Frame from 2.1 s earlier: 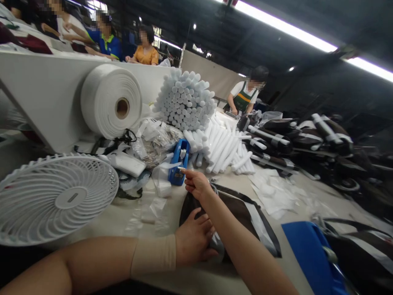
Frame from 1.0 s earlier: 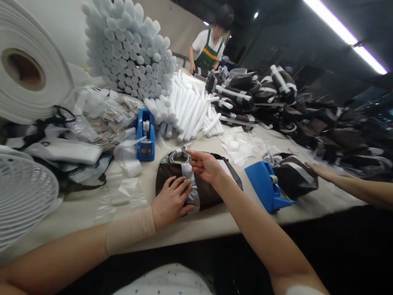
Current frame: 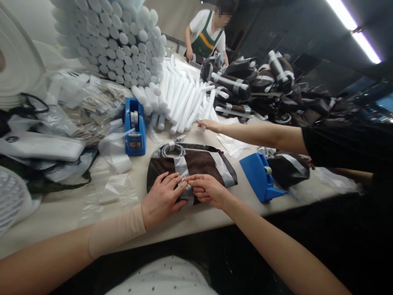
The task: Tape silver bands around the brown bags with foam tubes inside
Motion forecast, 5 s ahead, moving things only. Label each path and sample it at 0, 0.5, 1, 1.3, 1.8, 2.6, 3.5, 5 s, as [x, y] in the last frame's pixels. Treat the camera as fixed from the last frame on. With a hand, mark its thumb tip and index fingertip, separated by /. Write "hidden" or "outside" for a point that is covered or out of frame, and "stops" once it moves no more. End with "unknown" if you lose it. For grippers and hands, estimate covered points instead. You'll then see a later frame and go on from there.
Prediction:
brown bag with silver bands: [193, 170] [193, 170] [192, 170] [191, 170] [199, 178] [198, 177] [209, 189] [226, 180]
left hand: [185, 199]/[188, 183] [185, 199]/[187, 187] [185, 199]/[187, 187] [185, 199]/[186, 187] [196, 211]/[196, 172] [161, 184]/[141, 167] [173, 185]/[162, 162] unknown
right hand: [188, 182]/[187, 181] [187, 186]/[184, 182] [191, 184]/[182, 180] [192, 181]/[182, 174] [238, 164]/[236, 153] [239, 174]/[233, 167] [210, 161]/[211, 129] [224, 159]/[226, 142]

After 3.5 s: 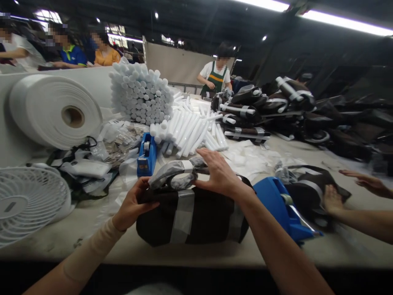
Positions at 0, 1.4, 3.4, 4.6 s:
brown bag with silver bands: [193, 209] [205, 199] [183, 196] [201, 202]
right hand: [195, 180]/[195, 152] [204, 178]/[203, 163] [202, 154]/[205, 141] [222, 226]/[242, 206]

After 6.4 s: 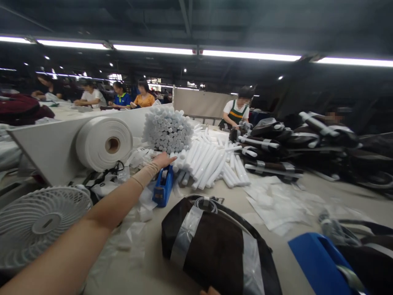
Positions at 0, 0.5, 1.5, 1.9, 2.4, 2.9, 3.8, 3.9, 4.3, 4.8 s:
brown bag with silver bands: [218, 248] [218, 248] [207, 241] [203, 239] [204, 238] [206, 240] [207, 239] [207, 241] [210, 241] [214, 242]
white foam tube: hidden [160, 170] outside outside outside outside outside outside outside [210, 279]
left hand: [172, 157]/[167, 158] [132, 180]/[137, 171] unknown

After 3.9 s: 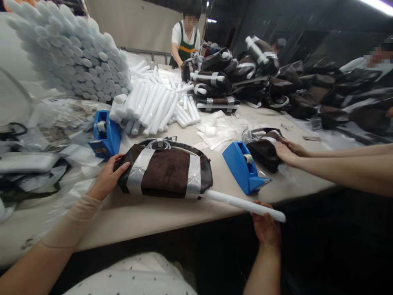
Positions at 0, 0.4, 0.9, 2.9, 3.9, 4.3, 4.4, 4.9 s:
brown bag with silver bands: [167, 170] [169, 170] [173, 170] [173, 155] [170, 164] stops
white foam tube: [236, 203] [209, 195] [167, 190] hidden hidden hidden hidden hidden
left hand: [129, 162]/[125, 155] [127, 162]/[125, 155] [118, 157]/[127, 154] [160, 181]/[171, 170] [150, 196]/[166, 190] [151, 198]/[166, 195] [151, 201]/[164, 199] [150, 207]/[173, 197]
right hand: [265, 212]/[262, 205] [249, 203]/[243, 194] [215, 181]/[217, 171] [214, 177]/[211, 177] [190, 165]/[173, 162] [191, 163]/[178, 162] [187, 165]/[174, 166] [196, 164]/[183, 163]

